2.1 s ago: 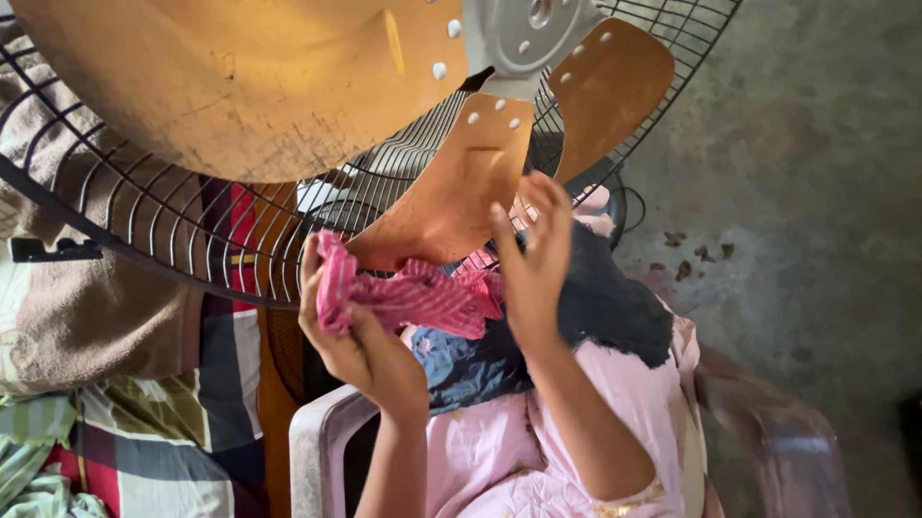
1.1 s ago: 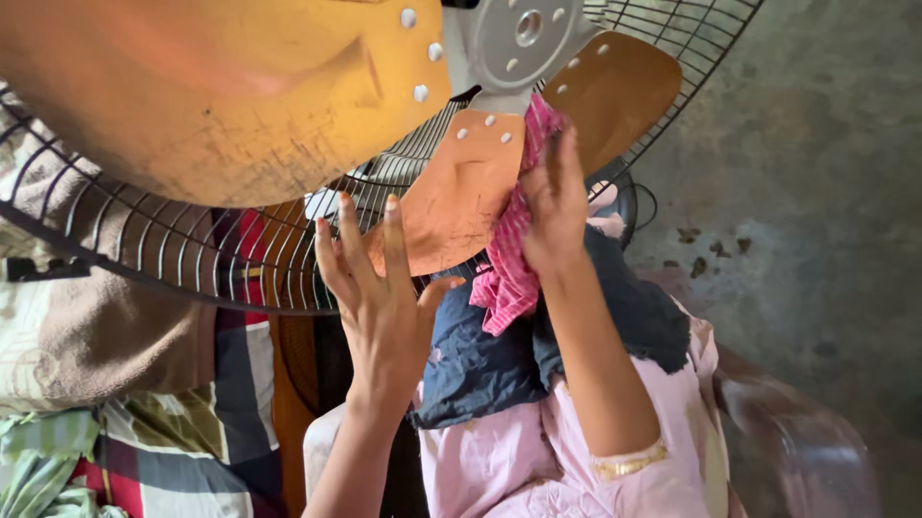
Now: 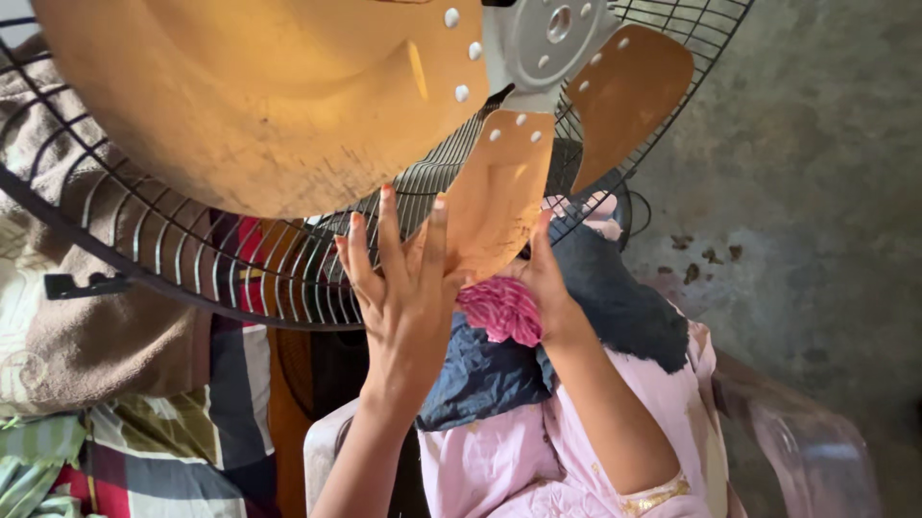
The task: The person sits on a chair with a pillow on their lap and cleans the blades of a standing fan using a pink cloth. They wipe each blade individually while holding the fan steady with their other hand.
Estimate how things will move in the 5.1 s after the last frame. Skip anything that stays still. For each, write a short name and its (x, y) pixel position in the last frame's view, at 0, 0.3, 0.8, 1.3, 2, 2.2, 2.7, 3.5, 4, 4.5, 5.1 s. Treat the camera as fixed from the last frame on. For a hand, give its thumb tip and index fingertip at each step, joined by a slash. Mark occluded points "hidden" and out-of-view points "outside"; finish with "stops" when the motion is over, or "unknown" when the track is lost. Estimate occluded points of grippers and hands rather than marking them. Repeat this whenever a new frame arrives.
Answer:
pink striped cloth: (501, 308) (513, 302) (572, 290) (586, 291) (577, 299) (567, 296) (508, 259) (491, 287) (481, 282) (485, 234) (500, 284)
orange fan blade assembly with silver hub: (559, 23) (564, 16) (547, 20) (560, 19) (560, 47) (556, 41) (551, 43) stops
left hand: (467, 263)/(438, 205) (443, 269)/(438, 206) (463, 338)/(479, 306) (372, 286)/(338, 240) (373, 280)/(345, 235) (378, 279)/(366, 243) (380, 271)/(378, 237) (386, 268)/(384, 245) (384, 249)/(375, 232) (391, 253)/(386, 236) (399, 268)/(397, 235)
right hand: (553, 218)/(462, 237) (557, 209)/(466, 251) (647, 215)/(590, 227) (658, 233)/(650, 232) (621, 269)/(628, 243) (606, 265)/(611, 259) (534, 171)/(538, 149) (416, 288)/(404, 271) (472, 282)/(479, 267) (485, 240)/(492, 215) (413, 278)/(409, 261)

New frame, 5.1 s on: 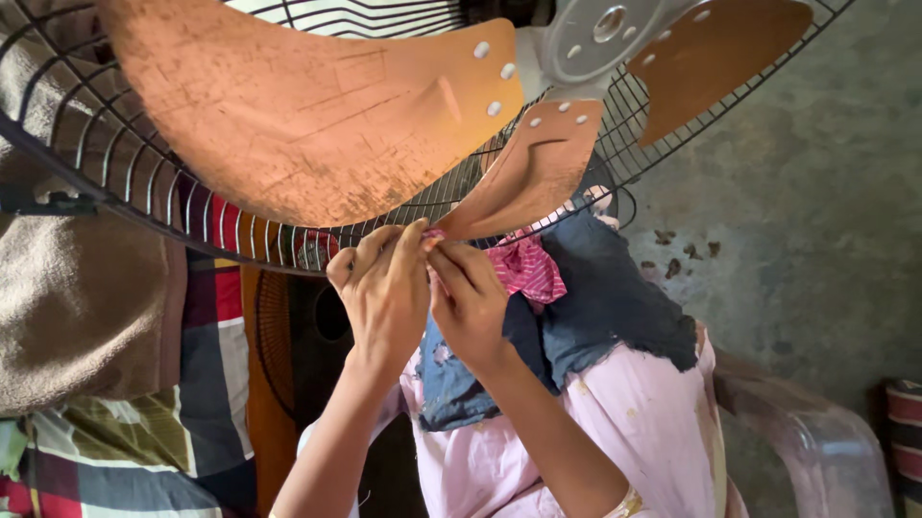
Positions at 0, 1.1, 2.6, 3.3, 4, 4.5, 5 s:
pink striped cloth: (524, 269) (522, 265) (533, 211) (495, 170) (517, 251) (493, 258) (532, 247)
left hand: (421, 255)/(420, 221) (433, 239)/(420, 230) (424, 242)/(418, 231) (417, 254)/(419, 229) (421, 252)/(422, 228) (421, 241)/(426, 235) (421, 252)/(425, 232)
right hand: (434, 266)/(432, 247) (441, 269)/(441, 246) (545, 183)/(555, 162) (496, 190)/(486, 177) (530, 135)/(525, 122) (507, 247)/(502, 226) (572, 183)/(571, 164)

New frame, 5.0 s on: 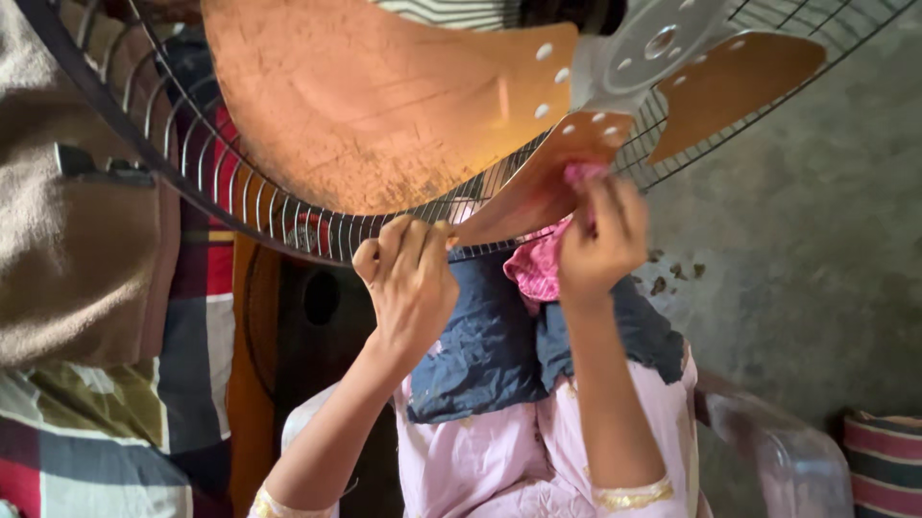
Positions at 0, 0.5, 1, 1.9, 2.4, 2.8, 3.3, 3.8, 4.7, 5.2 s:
pink striped cloth: (545, 252) (557, 263) (584, 240) (528, 259) (513, 270) (526, 259) (501, 284) (525, 281) (550, 278) (543, 279)
right hand: (589, 195)/(592, 176) (617, 176)/(619, 155) (530, 232)/(539, 222) (538, 237)/(548, 228) (516, 243)/(523, 232) (541, 232)/(549, 227) (523, 249)/(514, 241) (546, 281)/(544, 230) (577, 278)/(591, 255) (540, 286)/(572, 243)

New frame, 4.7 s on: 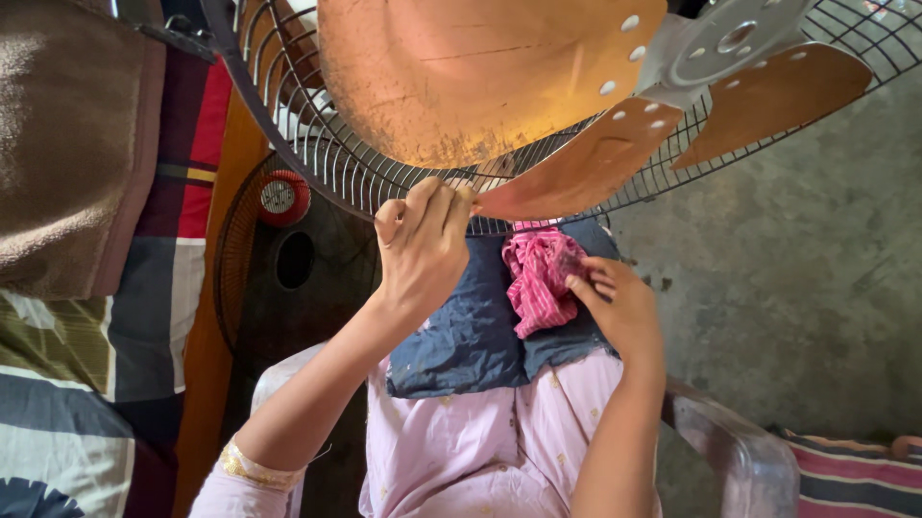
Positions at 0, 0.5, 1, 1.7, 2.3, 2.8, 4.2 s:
pink striped cloth: (543, 276) (542, 275) (548, 268) (561, 269) (544, 239) (547, 235) (543, 255)
right hand: (571, 279)/(585, 260) (537, 281)/(575, 244) (536, 329)/(554, 326) (614, 283)/(616, 267) (546, 233)/(571, 193) (563, 225)/(599, 179) (550, 260)/(573, 214)

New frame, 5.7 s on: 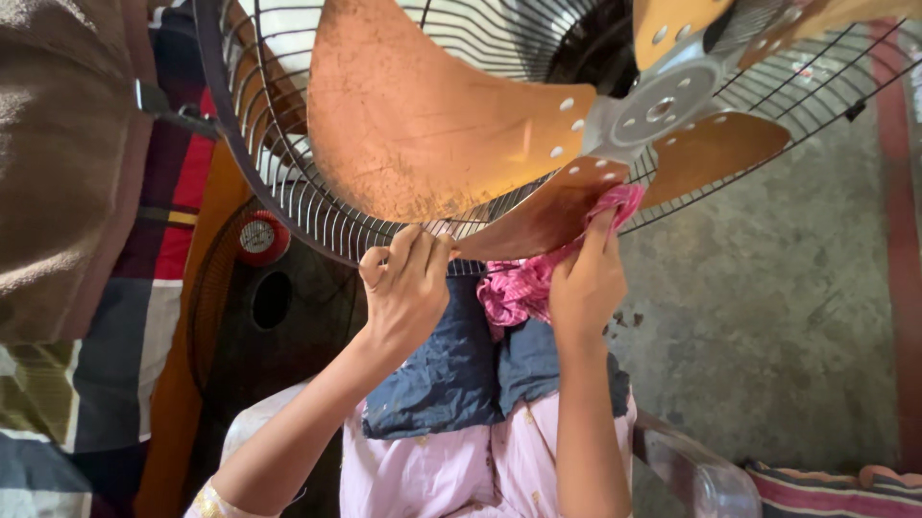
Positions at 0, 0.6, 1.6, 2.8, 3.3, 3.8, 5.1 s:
pink striped cloth: (536, 276) (538, 280) (522, 291) (534, 281) (532, 286) (552, 281) (543, 278)
right hand: (580, 254)/(609, 207) (569, 273)/(595, 227) (511, 305)/(525, 265) (558, 243)/(589, 222) (546, 276)/(563, 253) (614, 222)/(618, 211) (613, 203)/(616, 192)

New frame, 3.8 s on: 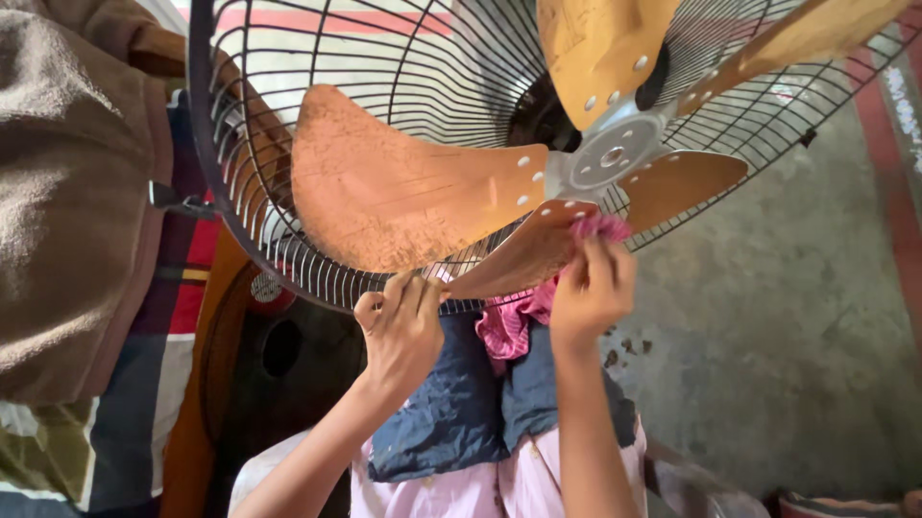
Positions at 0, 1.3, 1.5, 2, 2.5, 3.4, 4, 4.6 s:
pink striped cloth: (536, 302) (527, 300) (528, 294) (530, 320) (506, 312) (511, 313) (513, 311) (523, 327)
right hand: (589, 242)/(590, 232) (585, 224)/(585, 214) (538, 277)/(539, 267) (458, 302)/(460, 294) (533, 290)/(532, 280) (507, 299)/(514, 293) (518, 294)/(529, 287) (564, 325)/(558, 308)

